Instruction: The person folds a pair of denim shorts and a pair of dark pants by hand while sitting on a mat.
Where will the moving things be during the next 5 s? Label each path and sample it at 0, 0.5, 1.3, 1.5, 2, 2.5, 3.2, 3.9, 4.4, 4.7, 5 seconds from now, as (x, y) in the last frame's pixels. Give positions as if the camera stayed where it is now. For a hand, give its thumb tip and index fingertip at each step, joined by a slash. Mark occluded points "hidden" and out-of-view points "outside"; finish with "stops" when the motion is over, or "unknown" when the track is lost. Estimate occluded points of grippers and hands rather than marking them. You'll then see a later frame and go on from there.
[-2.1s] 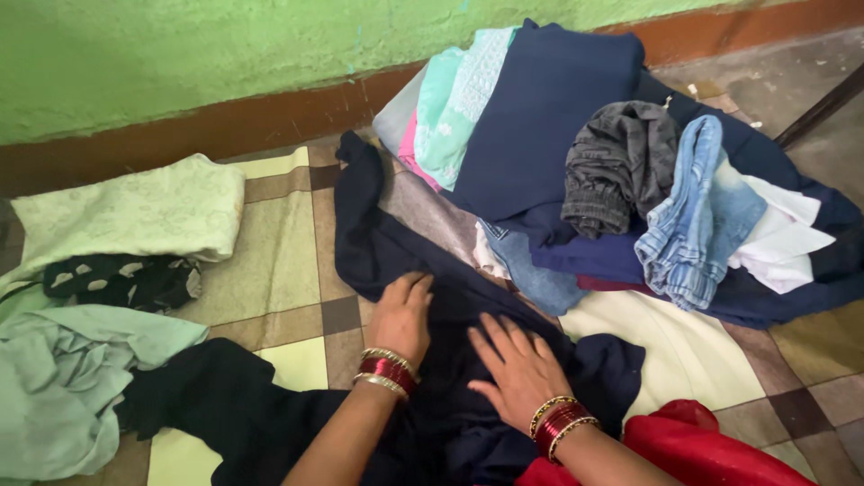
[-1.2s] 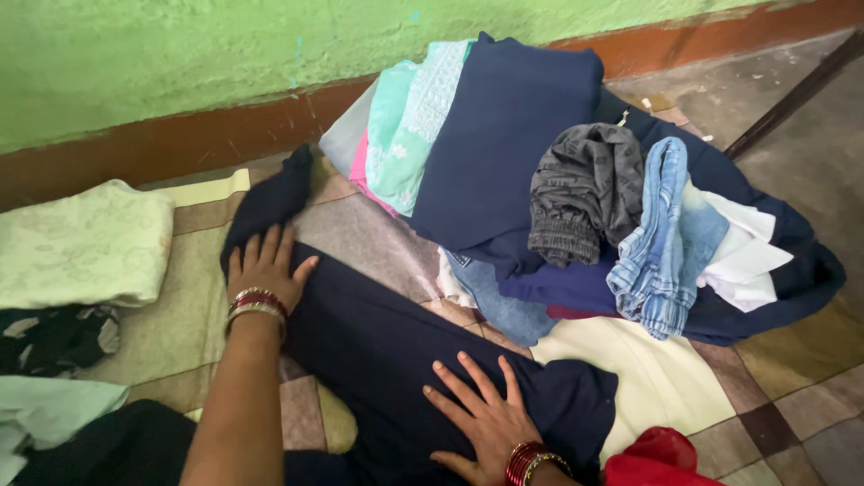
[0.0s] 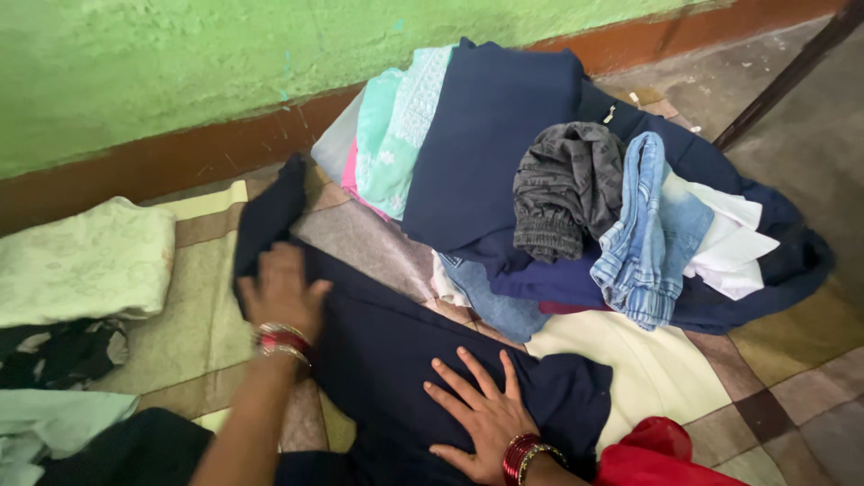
dark navy pants: (389, 375) (390, 376) (392, 384) (395, 389) (407, 433) (414, 397) (395, 384) (407, 386) (397, 378) (388, 351) (401, 366)
left hand: (334, 286)/(300, 249) (320, 304)/(290, 267) (316, 375)/(341, 327) (328, 377)/(352, 351) (404, 398)/(415, 390) (264, 273)/(257, 264) (258, 297)/(236, 257) (387, 341)/(375, 331) (331, 265)/(309, 234) (451, 362)/(454, 322) (340, 277)/(330, 247)
right hand: (435, 449)/(429, 382) (435, 446)/(432, 381) (437, 437)/(436, 373) (445, 401)/(445, 359) (440, 424)/(426, 371) (452, 411)/(449, 358) (442, 420)/(422, 390) (430, 415)/(438, 395) (423, 432)/(411, 374) (433, 431)/(435, 381) (437, 427)/(429, 374)

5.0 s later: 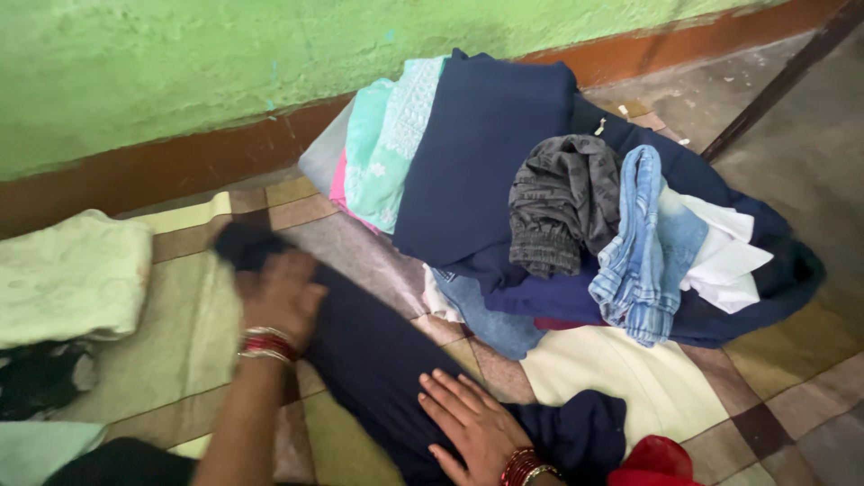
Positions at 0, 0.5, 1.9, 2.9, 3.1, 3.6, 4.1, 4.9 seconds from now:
dark navy pants: (391, 389) (400, 417) (394, 401) (402, 431) (392, 422) (380, 423) (386, 442) (380, 419)
left hand: (328, 297)/(317, 265) (400, 377)/(403, 335) (363, 311)/(356, 273) (384, 349)/(360, 309) (342, 327)/(329, 293) (373, 352)/(365, 307) (402, 374)/(396, 326) (350, 322)/(332, 286)
right hand: (431, 453)/(421, 397) (428, 454)/(419, 394) (418, 441)/(413, 382) (416, 443)/(412, 384) (410, 449)/(404, 390) (413, 471)/(403, 411) (413, 469)/(411, 411) (409, 464)/(401, 403)

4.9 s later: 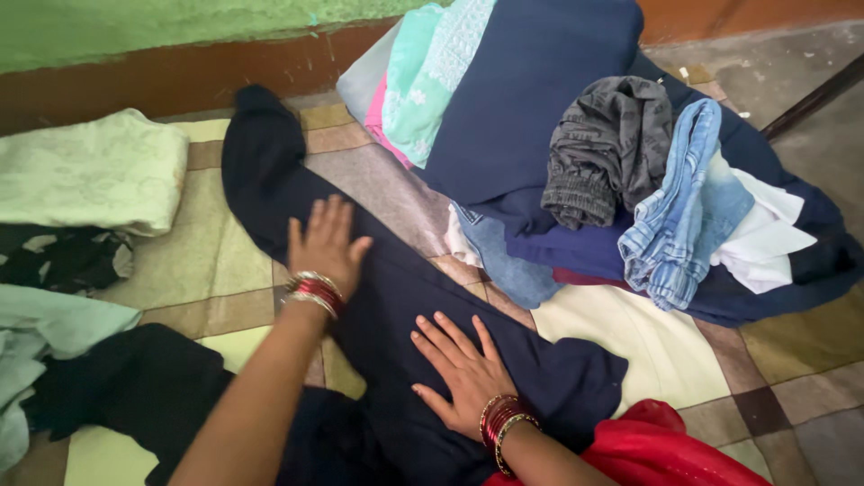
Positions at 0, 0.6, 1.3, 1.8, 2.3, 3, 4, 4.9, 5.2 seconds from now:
dark navy pants: (391, 344) (401, 345) (382, 361) (379, 352) (381, 349) (399, 282) (459, 345) (429, 329) (421, 327)
left hand: (371, 247)/(358, 208) (400, 264)/(383, 219) (370, 282)/(360, 235) (175, 391)/(118, 400) outside (181, 232)/(152, 209) (277, 374)/(254, 297) (293, 318)/(300, 308) (294, 334)/(291, 300)
right hand: (416, 389)/(414, 332) (443, 371)/(447, 320) (452, 370)/(449, 319) outside/(394, 481) outside (493, 351)/(497, 321) (583, 404)/(558, 370) (455, 387)/(433, 359) (470, 392)/(448, 367)

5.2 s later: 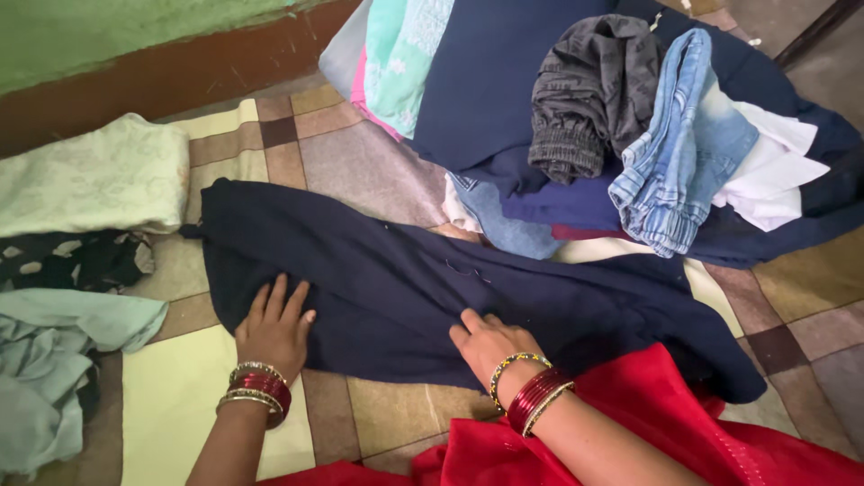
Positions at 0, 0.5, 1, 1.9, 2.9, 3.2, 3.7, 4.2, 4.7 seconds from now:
dark navy pants: (432, 300) (432, 296) (419, 311) (433, 304) (420, 309) (420, 305) (418, 318) (408, 314) (400, 306)
left hand: (311, 314)/(305, 282) (278, 269)/(255, 258) (191, 211)/(160, 182) (269, 217)/(237, 197) (287, 243)/(265, 203) (456, 312)/(445, 275) (297, 249)/(264, 225) (320, 254)/(291, 218) (451, 358)/(440, 302)
right hand: (483, 359)/(460, 337) (497, 372)/(466, 327) (472, 376)/(460, 357) (494, 323)/(499, 272) (435, 392)/(464, 292) (440, 398)/(466, 287) (461, 408)/(469, 300) (438, 343)/(457, 277) (441, 349)/(458, 283)

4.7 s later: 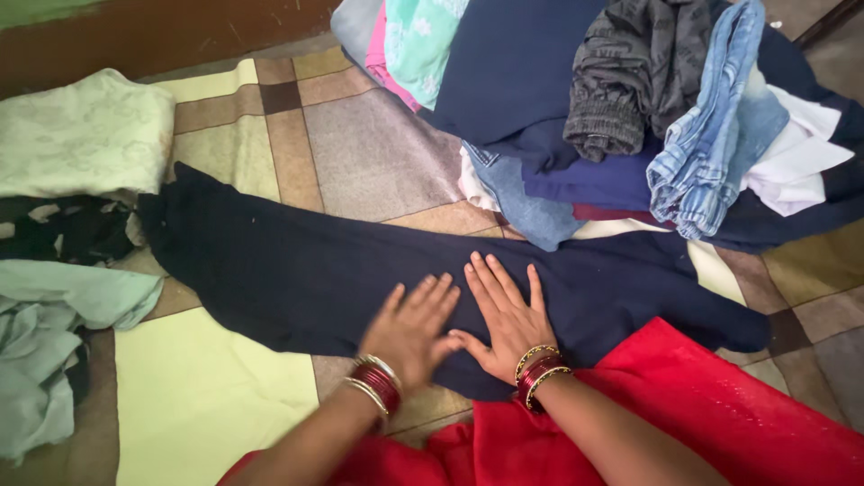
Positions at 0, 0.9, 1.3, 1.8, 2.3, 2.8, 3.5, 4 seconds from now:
dark navy pants: (412, 290) (415, 299) (411, 296) (423, 306) (417, 304) (410, 300) (404, 309) (413, 312)
left hand: (467, 342)/(454, 285) (258, 231)/(221, 194) (506, 312)/(490, 254) (323, 243)/(284, 216) (252, 230)/(209, 191) (462, 293)/(453, 240) (490, 304)/(476, 248) (357, 251)/(316, 217)
right hand: (455, 333)/(472, 265) (456, 331)/(472, 262) (476, 335)/(478, 270) (458, 332)/(471, 264) (462, 327)/(475, 262) (466, 332)/(472, 298) (470, 336)/(475, 269) (462, 329)/(468, 269)

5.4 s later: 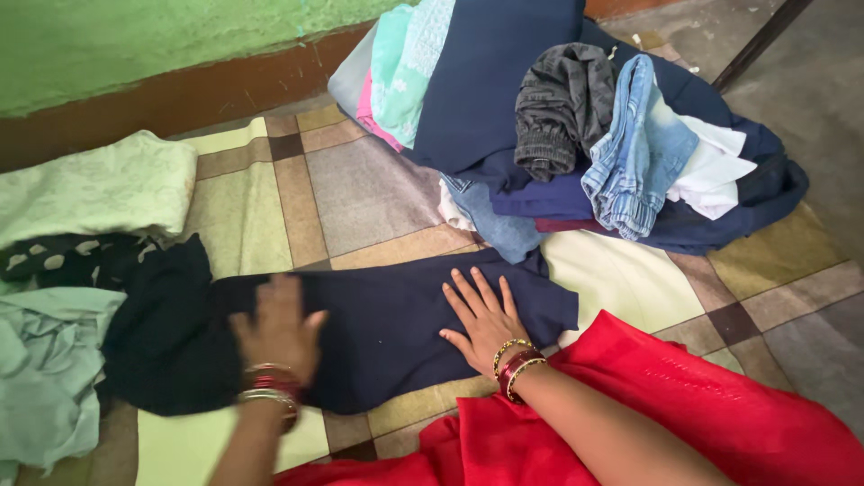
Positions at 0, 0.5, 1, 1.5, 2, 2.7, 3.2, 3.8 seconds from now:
dark navy pants: (365, 335) (357, 340) (363, 340) (359, 344) (351, 344) (386, 336) (373, 342) (354, 357)
left hand: (320, 314)/(290, 276) (297, 314)/(249, 283) (378, 342)/(360, 288) (370, 358)/(367, 290) (369, 355)/(367, 291) (452, 338)/(426, 288) (301, 310)/(249, 285) (262, 312)/(206, 293)
right hand: (443, 333)/(447, 285) (461, 348)/(450, 297) (548, 308)/(551, 292) (538, 280)/(541, 258) (512, 288)/(570, 264) (502, 310)/(531, 250) (459, 325)/(504, 278) (437, 353)/(428, 307)

